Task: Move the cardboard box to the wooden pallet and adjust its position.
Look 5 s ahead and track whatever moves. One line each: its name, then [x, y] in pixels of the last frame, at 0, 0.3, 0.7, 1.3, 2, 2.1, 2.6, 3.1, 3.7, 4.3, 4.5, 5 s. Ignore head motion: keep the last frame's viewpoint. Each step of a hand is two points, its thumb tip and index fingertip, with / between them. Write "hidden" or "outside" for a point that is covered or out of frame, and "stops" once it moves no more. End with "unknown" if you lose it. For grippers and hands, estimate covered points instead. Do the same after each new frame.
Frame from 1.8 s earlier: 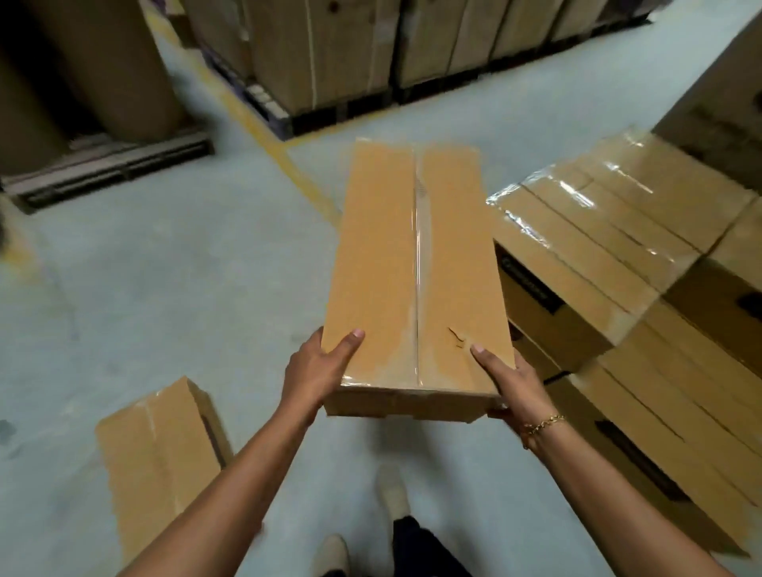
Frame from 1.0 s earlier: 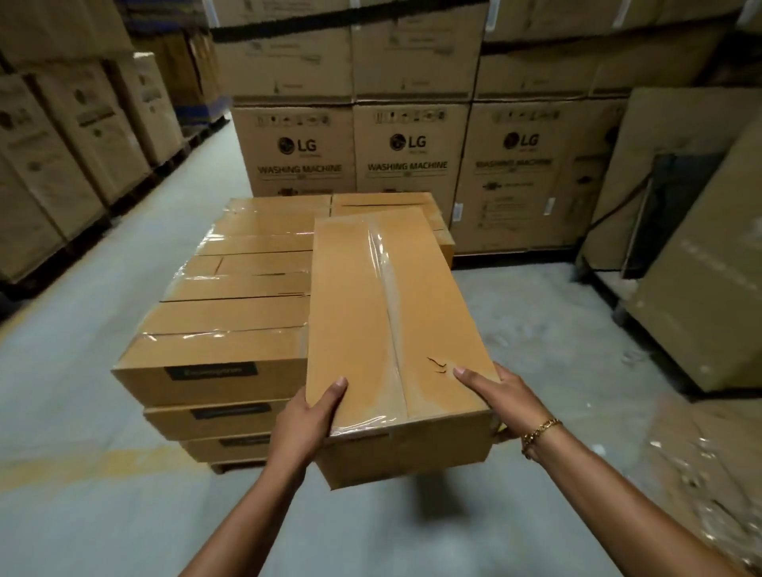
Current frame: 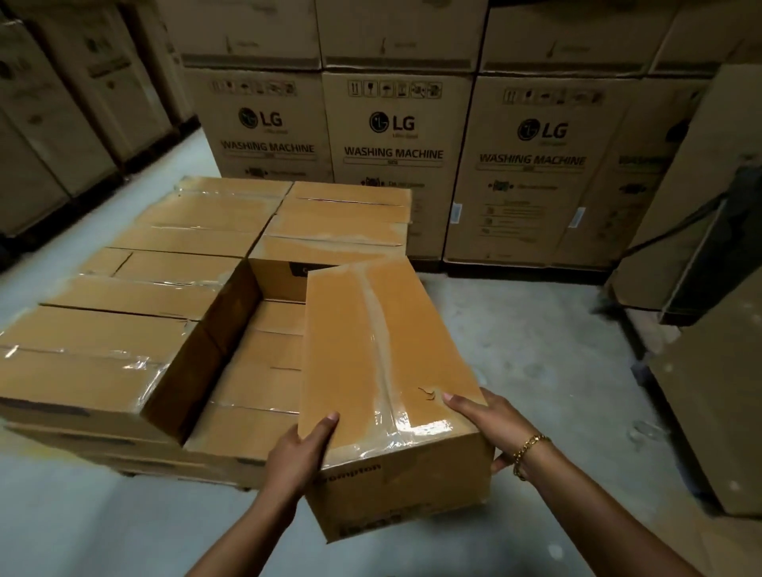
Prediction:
taped brown cardboard box with a small tear: [387, 375] [371, 366] [364, 368] [356, 363] [350, 357] [352, 354] [343, 354] [320, 354] [302, 356] [299, 359] [300, 361] [292, 349]
left hand: [332, 409]/[322, 421] [365, 376]/[353, 399] [428, 339]/[408, 375] [423, 302]/[407, 344] [439, 284]/[422, 325] [440, 284]/[426, 315] [428, 295]/[416, 322] [392, 295]/[379, 328] [366, 306]/[355, 335] [363, 314]/[354, 341] [364, 315]/[356, 343] [369, 303]/[353, 329]
right hand: [445, 388]/[463, 387] [456, 332]/[458, 338] [471, 287]/[466, 293] [442, 260]/[436, 268] [443, 249]/[435, 255] [443, 251]/[433, 255] [452, 264]/[424, 258] [421, 267]/[392, 250] [399, 273]/[369, 248] [396, 281]/[368, 255] [397, 284]/[369, 257] [402, 268]/[376, 248]

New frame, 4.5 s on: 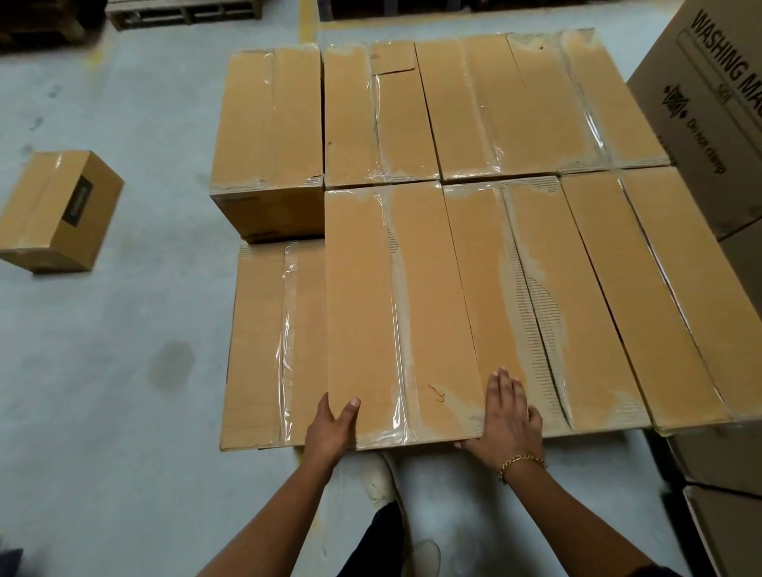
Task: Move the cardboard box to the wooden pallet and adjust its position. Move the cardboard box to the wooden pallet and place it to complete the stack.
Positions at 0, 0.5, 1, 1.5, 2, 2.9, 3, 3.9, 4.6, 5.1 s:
taped brown cardboard box: [57, 209] [57, 209] [57, 209] [57, 209] [57, 209] [57, 209] [57, 209] [54, 200] [4, 152] outside
left hand: [356, 395]/[331, 391] [352, 405]/[320, 386] [143, 545]/[99, 476] outside outside outside outside outside outside outside
right hand: [451, 440]/[498, 370] [473, 450]/[511, 382] [349, 483]/[380, 377] outside outside outside outside [19, 227]/[57, 231] outside outside

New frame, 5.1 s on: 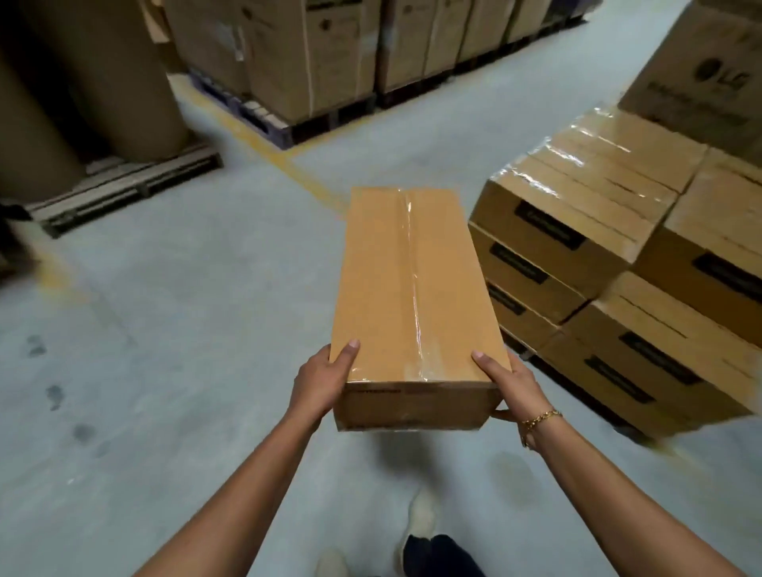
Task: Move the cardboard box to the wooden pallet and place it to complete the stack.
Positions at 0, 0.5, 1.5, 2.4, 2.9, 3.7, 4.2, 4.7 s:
taped brown cardboard box: [413, 297] [703, 342] outside outside outside outside [738, 336] [710, 325]
left hand: [355, 335]/[346, 350] [675, 344]/[622, 346] outside outside outside outside outside outside
right hand: [476, 350]/[484, 342] outside outside outside outside outside outside outside

